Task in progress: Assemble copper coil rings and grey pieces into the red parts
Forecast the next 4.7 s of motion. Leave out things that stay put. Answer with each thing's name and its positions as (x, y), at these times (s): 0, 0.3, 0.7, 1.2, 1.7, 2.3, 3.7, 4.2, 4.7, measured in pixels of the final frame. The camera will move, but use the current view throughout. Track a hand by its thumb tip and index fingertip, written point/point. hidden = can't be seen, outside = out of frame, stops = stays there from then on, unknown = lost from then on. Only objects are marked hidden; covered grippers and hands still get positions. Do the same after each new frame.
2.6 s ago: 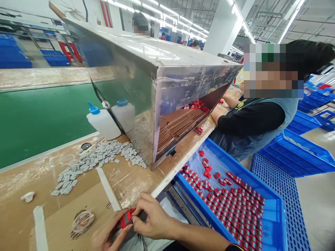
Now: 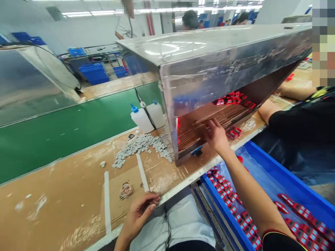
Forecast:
red toy car shell: hidden hidden (179, 199) (118, 223) (116, 217) (122, 214) (120, 215) (118, 217) (121, 221)
thin wooden glue stick: hidden hidden hidden (129, 192) (125, 189) (127, 204) (125, 190) stops
left hand: (154, 205)/(159, 199) (154, 212)/(159, 204) (155, 233)/(160, 216) (131, 226)/(133, 207) (127, 216)/(130, 208) (132, 211)/(132, 206) (131, 214)/(131, 203) (129, 218)/(128, 199) (131, 225)/(131, 210)

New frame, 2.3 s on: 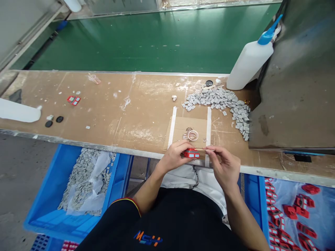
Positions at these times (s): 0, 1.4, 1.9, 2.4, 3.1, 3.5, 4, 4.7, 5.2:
red toy car shell: (192, 153) (190, 153) (191, 154) (191, 158) (188, 158) (197, 160) (205, 167) (203, 170) (211, 179)
thin wooden glue stick: (200, 149) (199, 136) stops
left hand: (197, 156)/(195, 151) (196, 158)/(196, 148) (193, 159)/(197, 144) (195, 165)/(193, 153) (193, 162)/(191, 156) (199, 172)/(199, 161) (203, 171)/(201, 172) (208, 182)/(209, 168) (210, 189)/(211, 171)
right hand: (208, 150)/(205, 151) (206, 129)/(204, 122) (229, 116)/(221, 117) (195, 153)/(193, 155) (195, 159)/(191, 162) (199, 166)/(200, 154) (207, 173)/(203, 164) (210, 176)/(209, 179) (225, 188)/(225, 192)

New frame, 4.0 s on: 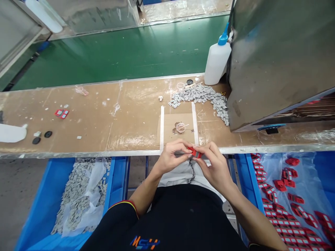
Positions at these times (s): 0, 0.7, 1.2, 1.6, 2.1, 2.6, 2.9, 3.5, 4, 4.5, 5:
red toy car shell: (194, 152) (193, 155) (200, 161) (333, 133) outside outside hidden hidden hidden hidden hidden
red toy car shell: hidden hidden hidden hidden (323, 93) (205, 159) (175, 142) stops
thin wooden glue stick: (185, 125) (185, 125) (185, 125) (185, 125) (185, 125) (185, 125) (185, 125) (186, 134) (181, 138) (182, 137) (186, 128)
left hand: (192, 154)/(190, 156) (197, 163)/(197, 152) (199, 167)/(199, 154) (190, 147)/(186, 144) (189, 146)/(186, 146) (203, 168)/(208, 150) (179, 147)/(177, 140) (178, 146)/(180, 140) (178, 146)/(180, 142) stops
right hand: (195, 155)/(190, 147) (198, 157)/(197, 160) (211, 164)/(211, 168) outside/(334, 134) (309, 96)/(316, 91) (213, 163)/(209, 143) (188, 128)/(187, 122) (190, 131)/(187, 133) (185, 136)/(182, 138) (187, 135)/(184, 137) (188, 117)/(185, 112)

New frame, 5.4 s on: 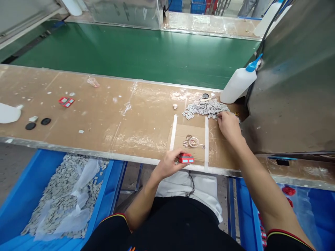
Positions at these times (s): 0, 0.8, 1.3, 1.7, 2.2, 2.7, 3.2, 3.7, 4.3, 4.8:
red toy car shell: (186, 159) (188, 163) (186, 165) (185, 163) (200, 169) (208, 175) (207, 166) (204, 168) (323, 180) hidden
small grey plastic piece: hidden (198, 160) (190, 161) hidden hidden hidden hidden hidden hidden hidden
left hand: (189, 162)/(188, 157) (189, 166)/(193, 154) (189, 169)/(190, 161) (188, 167)/(188, 162) (199, 178)/(201, 170) (207, 177)/(204, 177) (211, 176)/(211, 164) (207, 174)/(209, 165) (204, 171)/(210, 167) (206, 167)/(206, 167)
right hand: (218, 119)/(215, 119) (199, 161)/(196, 159) (192, 160)/(191, 165) (192, 166)/(187, 167) (199, 174)/(201, 165) (207, 179)/(206, 172) (213, 171)/(211, 170) (209, 170)/(209, 174) (325, 183)/(319, 183) outside

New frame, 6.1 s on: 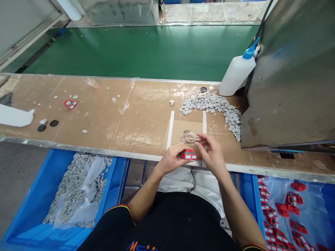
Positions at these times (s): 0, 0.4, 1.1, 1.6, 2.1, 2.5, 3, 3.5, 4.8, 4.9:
red toy car shell: (189, 155) (190, 156) (191, 156) (191, 156) (191, 155) (189, 155) (189, 155) (191, 157) (200, 162) (199, 161)
thin wooden glue stick: (196, 139) (195, 137) (199, 153) (197, 155) (198, 152) (204, 139) (196, 135) (196, 135) hidden hidden
small grey plastic piece: hidden hidden hidden hidden hidden hidden hidden (212, 122) (202, 157) (201, 157)
left hand: (195, 160)/(192, 153) (195, 160)/(194, 154) (195, 159)/(194, 154) (196, 159)/(194, 154) (195, 159)/(193, 152) (191, 158)/(192, 151) (190, 158)/(191, 152) (193, 160)/(194, 153) (202, 164)/(201, 158) (202, 164)/(200, 158)
right hand: (197, 143)/(196, 139) (198, 136)/(193, 137) (206, 154)/(202, 154) (204, 155)/(201, 155) (203, 152)/(200, 153) (210, 139)/(207, 140) (212, 114)/(209, 113) (213, 121)/(209, 123) (206, 156)/(204, 162) (206, 157)/(204, 164)

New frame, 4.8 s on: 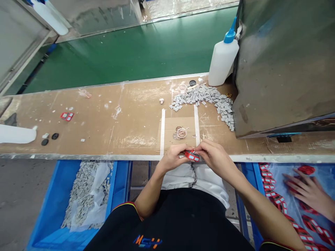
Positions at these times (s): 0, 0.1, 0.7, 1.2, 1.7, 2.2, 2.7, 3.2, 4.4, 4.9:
red toy car shell: (192, 156) (191, 156) (190, 155) (190, 152) (190, 154) (189, 154) (190, 157) (191, 157) outside hidden
left hand: (194, 159)/(193, 152) (194, 158)/(193, 153) (192, 157)/(191, 152) (187, 155)/(188, 154) (188, 158)/(189, 152) (193, 165)/(193, 151) (194, 165)/(195, 153) (194, 166)/(197, 154) (195, 159)/(196, 155) (193, 157)/(195, 155)
right hand: (197, 150)/(195, 156) (197, 151)/(196, 158) (193, 155)/(193, 153) (191, 157)/(191, 147) (190, 158)/(192, 152) (194, 157)/(193, 159) (193, 158)/(195, 162) (197, 158)/(197, 166) outside unknown

